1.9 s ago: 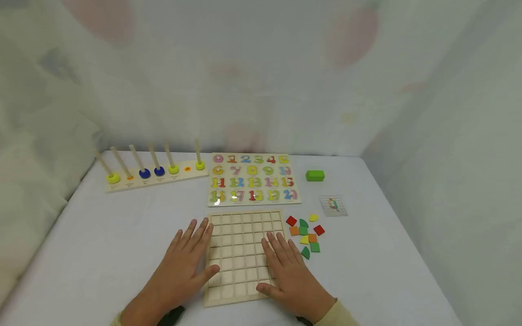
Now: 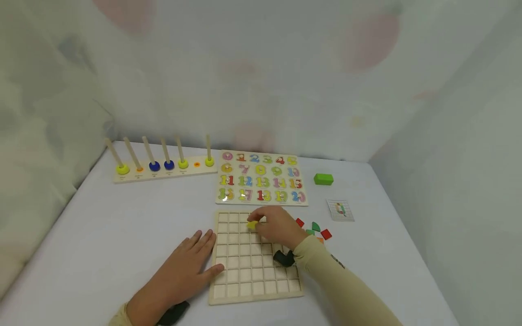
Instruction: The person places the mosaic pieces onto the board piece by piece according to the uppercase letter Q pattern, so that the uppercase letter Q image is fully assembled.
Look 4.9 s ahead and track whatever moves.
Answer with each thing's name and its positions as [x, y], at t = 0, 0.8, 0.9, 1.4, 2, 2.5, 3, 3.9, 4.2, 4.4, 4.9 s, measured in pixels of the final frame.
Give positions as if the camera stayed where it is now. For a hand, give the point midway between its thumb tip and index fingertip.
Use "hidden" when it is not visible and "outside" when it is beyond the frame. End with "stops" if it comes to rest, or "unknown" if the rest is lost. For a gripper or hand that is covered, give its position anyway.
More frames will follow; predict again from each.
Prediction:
red square mosaic piece: [326, 235] [326, 235] [326, 235] [326, 231] [277, 225] [255, 225] stops

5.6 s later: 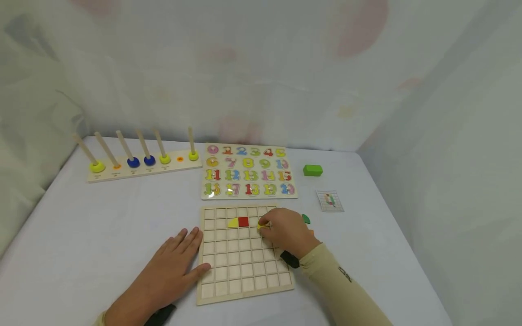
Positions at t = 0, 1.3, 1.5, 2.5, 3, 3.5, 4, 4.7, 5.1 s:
yellow trapezoid mosaic piece: [263, 226] [253, 220] stops
orange square mosaic piece: hidden [308, 235] [308, 234] [236, 236] [232, 232] stops
orange square mosaic piece: [291, 226] [291, 226] [291, 226] [291, 226] [291, 226] [291, 227] [290, 231] [231, 244] [232, 243]
right hand: [255, 231] [303, 238] [303, 238] [230, 240] [235, 234] [289, 230] [283, 237] [224, 252] [260, 224]

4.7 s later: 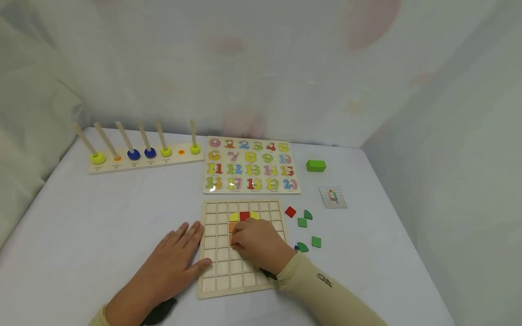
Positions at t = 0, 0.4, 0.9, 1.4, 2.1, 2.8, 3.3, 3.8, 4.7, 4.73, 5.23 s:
green square mosaic piece: [303, 222] [303, 224] [303, 226] [258, 228] stops
green square mosaic piece: [316, 242] [316, 242] [316, 242] [316, 242] [292, 240] [271, 239] [258, 236] stops
green quarter-circle mosaic piece: [308, 215] [308, 215] [308, 215] [308, 215] [308, 215] [308, 215] [308, 215] [307, 222] [262, 249] [262, 250] [256, 254]
right hand: [226, 248] [263, 220] [295, 231] [250, 233] [303, 234] [271, 241] [270, 226] [299, 225] [257, 250] [258, 251] [254, 257]

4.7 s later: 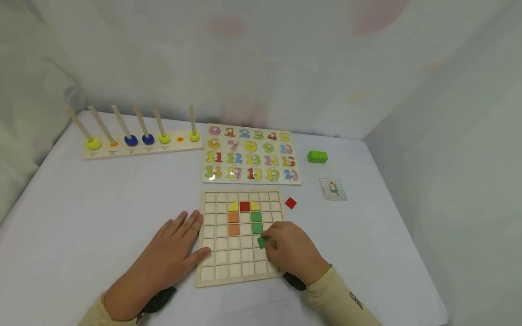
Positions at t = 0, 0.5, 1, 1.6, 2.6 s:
red square mosaic piece: [291, 203] [291, 203] [290, 203] [268, 219] hidden
right hand: [258, 242] [253, 249] [281, 207] [279, 218] unknown

